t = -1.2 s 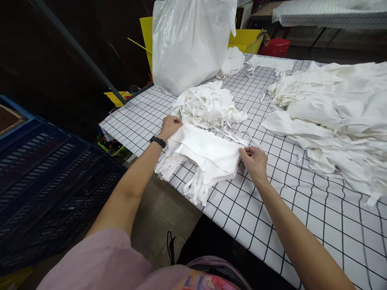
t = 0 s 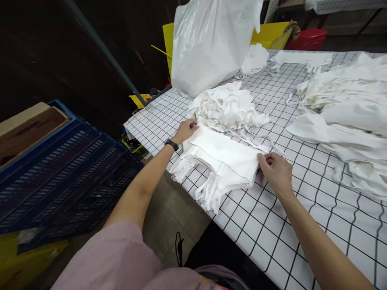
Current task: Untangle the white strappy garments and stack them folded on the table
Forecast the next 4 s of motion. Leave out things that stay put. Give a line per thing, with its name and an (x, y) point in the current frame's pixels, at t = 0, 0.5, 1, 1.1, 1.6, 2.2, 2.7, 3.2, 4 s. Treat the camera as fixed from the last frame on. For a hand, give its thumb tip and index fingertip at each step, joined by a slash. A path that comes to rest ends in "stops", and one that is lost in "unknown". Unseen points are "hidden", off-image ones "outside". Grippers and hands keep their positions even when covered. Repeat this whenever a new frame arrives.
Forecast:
white strappy garment: (220, 156) (226, 153) (230, 158) (230, 158) (224, 162) stops
white strappy garment: hidden hidden hidden hidden hidden (237, 115) (234, 119) (278, 91) outside
left hand: (198, 127)/(197, 127) (200, 130)/(200, 128) (226, 168)/(226, 164) (227, 169)/(227, 163) (298, 190)/(295, 185) (223, 112)/(224, 107) (225, 118)/(234, 111) (249, 87)/(246, 94) unknown
right hand: (259, 154)/(261, 162) (266, 153)/(264, 163) (262, 156)/(262, 161) (269, 162)/(268, 166) (349, 229)/(339, 231) (254, 132)/(251, 126) (241, 112)/(235, 114) (361, 9)/outside unknown

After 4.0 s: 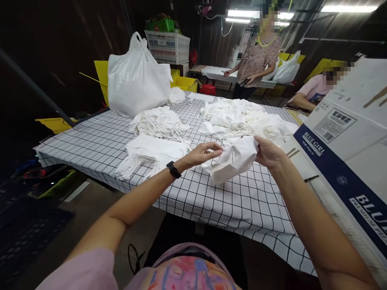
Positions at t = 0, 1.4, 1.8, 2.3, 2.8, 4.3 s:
white strappy garment: (233, 160) (249, 173) (233, 177) (234, 173) (245, 168) (242, 169)
left hand: (223, 154)/(224, 154) (228, 149)/(228, 150) (230, 148)/(232, 149) (238, 143)/(241, 144) (253, 172)/(246, 172) (233, 149)/(228, 151)
right hand: (247, 136)/(244, 138) (272, 155)/(271, 151) (246, 165)/(246, 163) (238, 149)/(240, 153) (261, 143)/(256, 133) (270, 155)/(268, 160)

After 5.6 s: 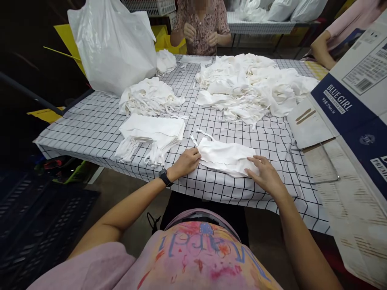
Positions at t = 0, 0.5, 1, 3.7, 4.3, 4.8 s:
white strappy garment: (227, 157) (231, 156) (224, 161) (276, 213) (241, 179) (221, 148)
left hand: (198, 159)/(200, 162) (193, 147)/(196, 147) (209, 124)/(210, 121) (164, 141)/(159, 131) (174, 151)/(173, 141) (193, 132)/(196, 130)
right hand: (247, 168)/(246, 159) (267, 161)/(261, 156) (245, 170)/(241, 160) outside (319, 176)/(322, 168) (249, 137)/(252, 138)

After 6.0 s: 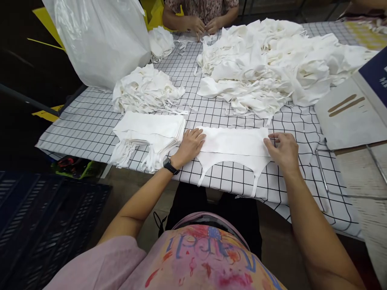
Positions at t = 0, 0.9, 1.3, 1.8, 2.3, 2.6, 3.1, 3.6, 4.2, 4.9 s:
white strappy garment: (233, 144) (234, 145) (231, 143) (232, 145) (232, 149) (233, 152) (233, 150) (235, 150) (239, 156) (235, 146)
left hand: (204, 141)/(206, 137) (202, 140)/(204, 137) (252, 174)/(268, 170) (257, 177)/(271, 172) (257, 178)/(271, 171) (257, 177)/(270, 171) (257, 177)/(271, 171) (249, 170)/(265, 167) (247, 201)/(254, 204) (245, 184)/(248, 187)
right hand: (265, 140)/(266, 138) (245, 208)/(243, 203) (242, 199)/(243, 198) (264, 236)/(254, 234) (297, 279)/(286, 257) outside/(296, 270) (282, 288)/(266, 265) (283, 274)/(271, 260) (288, 273)/(287, 273) (278, 214)/(271, 212)

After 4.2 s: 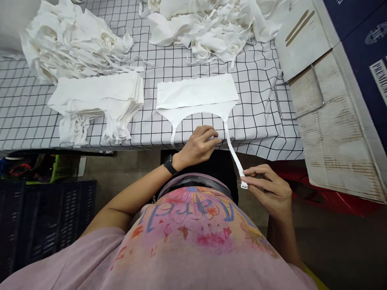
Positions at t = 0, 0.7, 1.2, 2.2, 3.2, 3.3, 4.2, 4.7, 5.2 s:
white strappy garment: (197, 96) (196, 88) (196, 88) (194, 86) stops
left hand: (214, 143)/(221, 144) (212, 129)/(215, 131) (207, 109)/(210, 107) (203, 100)/(205, 107) (210, 98)/(210, 102) (210, 97)/(211, 101) (210, 99)/(209, 104) (209, 99)/(207, 107) (206, 99)/(206, 108)
right hand: (246, 181)/(243, 178) (239, 143)/(235, 145) (227, 120)/(228, 123) (215, 99)/(217, 104) (216, 94)/(216, 98) (214, 96)/(214, 99) (210, 95)/(211, 99) stops

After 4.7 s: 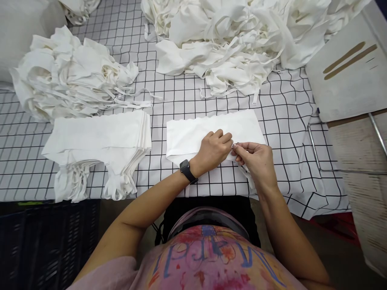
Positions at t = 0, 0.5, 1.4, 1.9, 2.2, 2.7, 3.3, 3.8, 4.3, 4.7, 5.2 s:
white strappy garment: (214, 131) (214, 131) (214, 133) (216, 139) (219, 147) (216, 153) (211, 164) (212, 164) (212, 161) (212, 155) (214, 144)
left hand: (230, 142)/(226, 149) (226, 142)/(225, 150) (225, 142)/(225, 148) (226, 155)/(231, 148) (181, 179)/(185, 176) (181, 211)/(193, 206) (192, 206)/(197, 203) (191, 205)/(196, 206) (196, 207)/(199, 207) (188, 182)/(191, 178) (193, 156)/(195, 156)
right hand: (232, 144)/(232, 148) (235, 146)/(235, 150) (237, 153)/(237, 163) (257, 195)/(254, 193) (243, 210)/(243, 211) (187, 213)/(195, 218) (204, 256)/(211, 261) (243, 232)/(229, 218) (228, 212)/(218, 197) (222, 192)/(218, 185) (207, 173)/(209, 177)

